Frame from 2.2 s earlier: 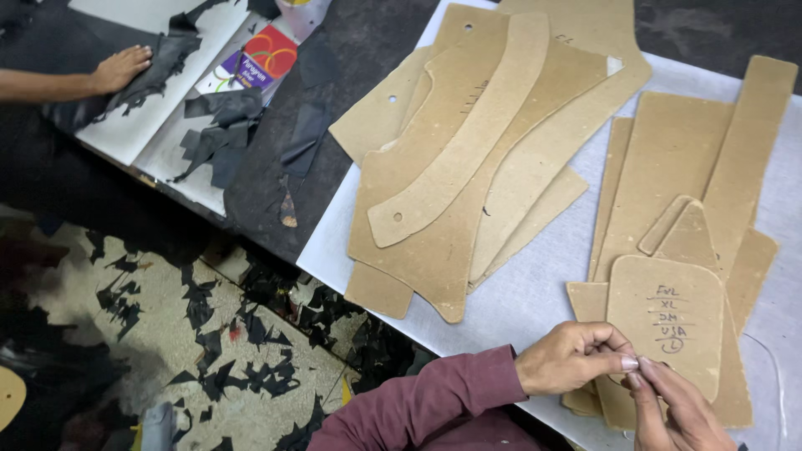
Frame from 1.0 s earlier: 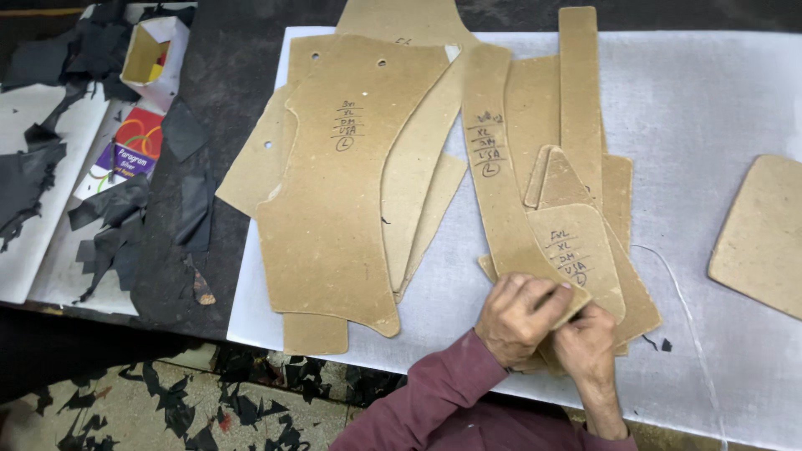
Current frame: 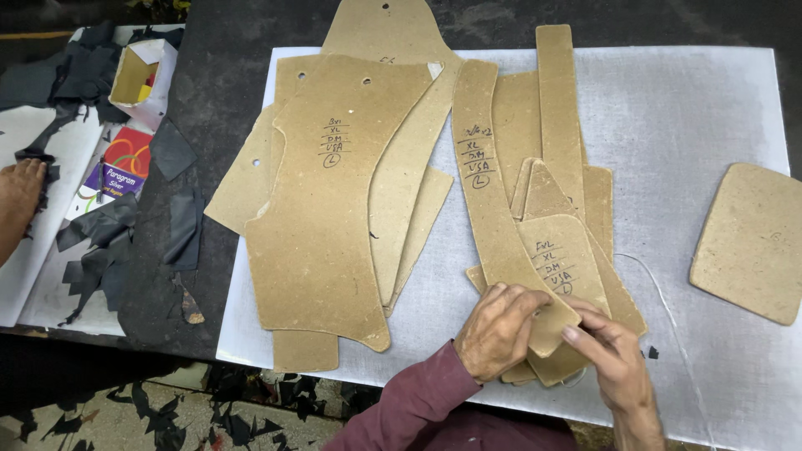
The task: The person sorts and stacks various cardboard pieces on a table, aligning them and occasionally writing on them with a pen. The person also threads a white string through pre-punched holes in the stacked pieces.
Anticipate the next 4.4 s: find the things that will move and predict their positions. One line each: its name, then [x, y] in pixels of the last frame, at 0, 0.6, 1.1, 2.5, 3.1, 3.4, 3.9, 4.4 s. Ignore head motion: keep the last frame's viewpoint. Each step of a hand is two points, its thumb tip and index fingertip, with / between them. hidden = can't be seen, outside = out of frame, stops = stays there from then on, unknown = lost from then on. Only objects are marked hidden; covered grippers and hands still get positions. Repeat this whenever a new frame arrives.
curved cardboard strip: [485, 207] [480, 170] stops
large cardboard body panel: [320, 200] [320, 200] [332, 209] hidden [533, 93] [557, 136] [557, 171] [554, 176]
white string: [652, 282] [512, 322] [545, 297] [542, 308] [537, 309] [551, 291] [571, 344] [691, 350]
left hand: [526, 307]/[542, 295] [506, 319]/[499, 297] [306, 265]/[237, 251] unknown
right hand: [566, 329]/[555, 312] [516, 326]/[520, 313] [544, 297]/[549, 294] [540, 308]/[542, 301] [534, 308]/[536, 301] [553, 299]/[548, 294] [571, 303]/[566, 295] [567, 307]/[563, 289]

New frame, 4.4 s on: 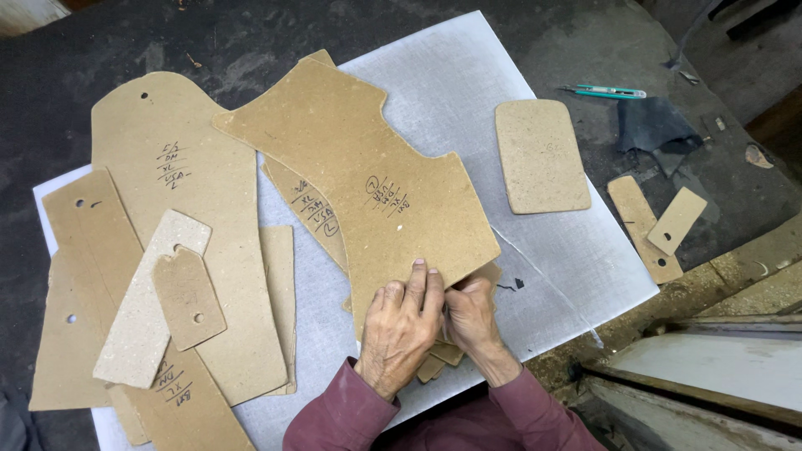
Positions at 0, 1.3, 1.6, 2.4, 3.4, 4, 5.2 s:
large cardboard body panel: [366, 182] [338, 174] stops
small cardboard tag: [189, 297] [189, 297] [185, 286] [402, 267] [408, 265] [408, 265] hidden
pale cardboard rectangle: [143, 303] [143, 303] [143, 303] [143, 303] [143, 303] [143, 303] [397, 244]
white string: [533, 266] [395, 308] [415, 286] [399, 292] [381, 289] [406, 290] [415, 278]
left hand: [431, 305]/[429, 270] [374, 319]/[376, 315] [233, 305]/[165, 316] [381, 285]/[385, 276] [365, 296]/[363, 293] [341, 320]/[336, 309] [385, 274]/[382, 268]
right hand: [436, 284]/[426, 270] [415, 306]/[416, 300] [418, 287]/[420, 282] [407, 299]/[399, 295] [454, 282]/[459, 275] [411, 296]/[413, 292] [429, 293]/[422, 274]

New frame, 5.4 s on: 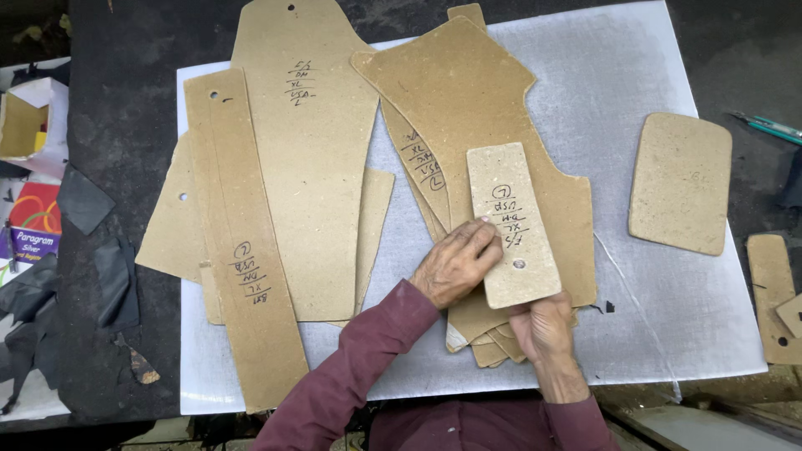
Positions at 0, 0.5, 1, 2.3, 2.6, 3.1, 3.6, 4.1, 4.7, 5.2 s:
pale cardboard rectangle: [511, 225] [507, 221] [519, 252] [506, 226] stops
long straight cardboard strip: [243, 238] [243, 238] [243, 238] [243, 238] [243, 238] [233, 222] [245, 199] [451, 194] [485, 121] [479, 152]
white string: [519, 263] [618, 277] [536, 296] [461, 314] [473, 308] [532, 258] [521, 267] [522, 291] [604, 267] [619, 295]
left hand: [486, 255]/[494, 244] [512, 265]/[510, 254] [538, 283]/[535, 282] [448, 312]/[439, 295] [462, 305]/[456, 281] [317, 267]/[248, 260] [282, 250]/[193, 215] [355, 177]/[405, 144] [541, 249]/[526, 221] [502, 256]/[501, 253]
right hand: [523, 279]/[521, 263] [533, 283]/[528, 257] [603, 272]/[606, 245] [472, 325]/[469, 302] [480, 316]/[480, 292] [528, 252]/[534, 253] [525, 264]/[529, 262] [531, 277]/[529, 273] [493, 319]/[487, 309] [538, 285]/[531, 278]

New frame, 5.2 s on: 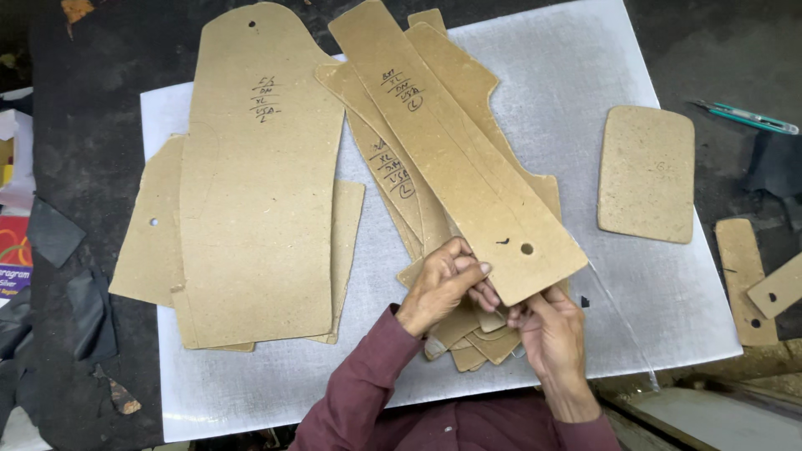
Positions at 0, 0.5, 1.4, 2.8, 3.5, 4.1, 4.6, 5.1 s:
long straight cardboard strip: [454, 157] [448, 162] [398, 36] stops
large cardboard sleeve panel: [259, 182] [259, 182] [259, 182] [168, 253] [192, 301] [227, 217] [211, 209] [303, 134]
white string: [608, 294] [501, 267] [482, 306] [479, 274] [474, 280] [469, 282] stops
left hand: [484, 263]/[485, 259] [461, 282]/[454, 277] [473, 309]/[479, 307] [72, 382]/[39, 361] outside [378, 287]/[345, 224] [352, 264]/[344, 249] [429, 236]/[428, 212]
right hand: [525, 289]/[517, 282] [512, 286]/[513, 267] [487, 330]/[493, 304] [484, 276]/[489, 273] [480, 280]/[485, 277] [476, 285]/[481, 279] stops

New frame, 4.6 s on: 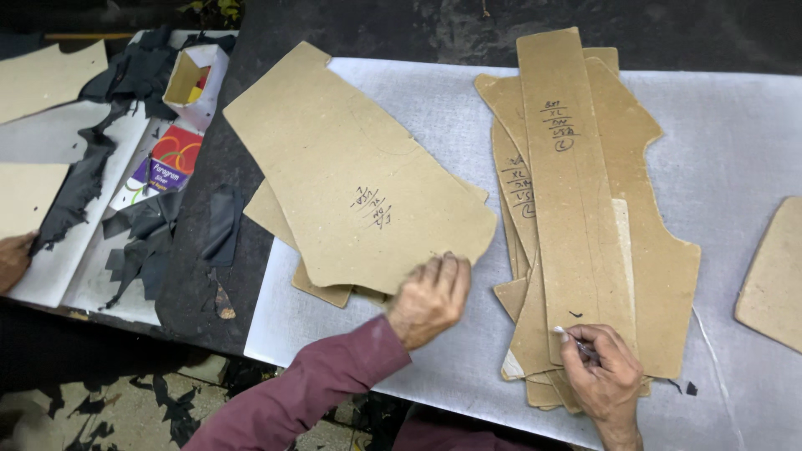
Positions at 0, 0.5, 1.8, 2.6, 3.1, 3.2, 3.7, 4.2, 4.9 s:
large cardboard sleeve panel: [357, 175] [484, 134] [540, 190] [523, 164] stops
pale cardboard rectangle: [354, 177] [354, 177] [354, 177] [365, 184] [581, 232] [596, 236] [584, 255] [577, 264] [577, 264]
white string: [559, 332] [563, 326] [636, 337] [576, 305] [710, 349] [711, 355] [715, 363] [559, 305] [521, 313]
left hand: [454, 266]/[453, 250] [562, 265]/[575, 242] [629, 328]/[626, 325] [399, 249]/[382, 216] [556, 308]/[560, 280] [568, 322]/[570, 294] [557, 312]/[566, 296] [533, 292]/[525, 286] [518, 310]/[503, 294]
right hand: [567, 335]/[574, 331] [571, 333]/[576, 327] [689, 358]/[702, 346] [584, 311]/[588, 311] [585, 306]/[580, 299] [584, 308]/[580, 298] [571, 314]/[565, 302] [633, 327]/[653, 315] [528, 321]/[531, 309]

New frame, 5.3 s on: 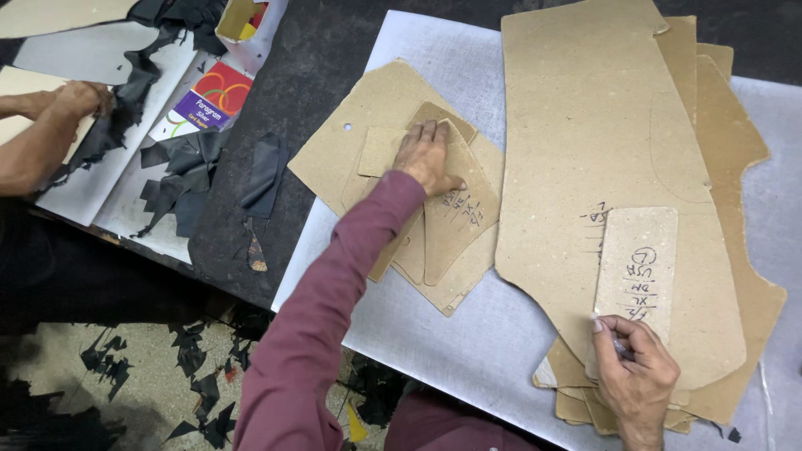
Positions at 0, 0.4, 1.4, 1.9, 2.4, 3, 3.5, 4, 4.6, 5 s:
pointed cardboard piece: [455, 204] [445, 200] [642, 280] [627, 282] [597, 279] stops
small yellowish cardboard card: [380, 152] [380, 152] [380, 152] [380, 152] [380, 152] [380, 152] [395, 169] outside hidden hidden
brown cardboard rectangle: [391, 251] [391, 251] [391, 251] [391, 251] [391, 251] [391, 251] [391, 251] [391, 251] [418, 189] [406, 193]
white string: [597, 319] [600, 326] [613, 327] [614, 332] [667, 349] [613, 320] [585, 334] outside [584, 326] [597, 321]
left hand: [464, 187]/[447, 120] [438, 142]/[444, 116] [589, 314]/[580, 283] [618, 337]/[619, 320] [666, 354]/[664, 353] [488, 219]/[488, 181] [401, 179]/[386, 124] outside [434, 268]/[400, 233] [407, 248]/[363, 211]
right hand: [600, 325]/[607, 321] [602, 329]/[608, 325] [626, 345]/[619, 324] [617, 348]/[628, 323] [655, 367]/[684, 339] [620, 324]/[625, 326] [593, 342]/[595, 336] [550, 339]/[565, 342] [593, 335]/[600, 331] [604, 330]/[610, 329]

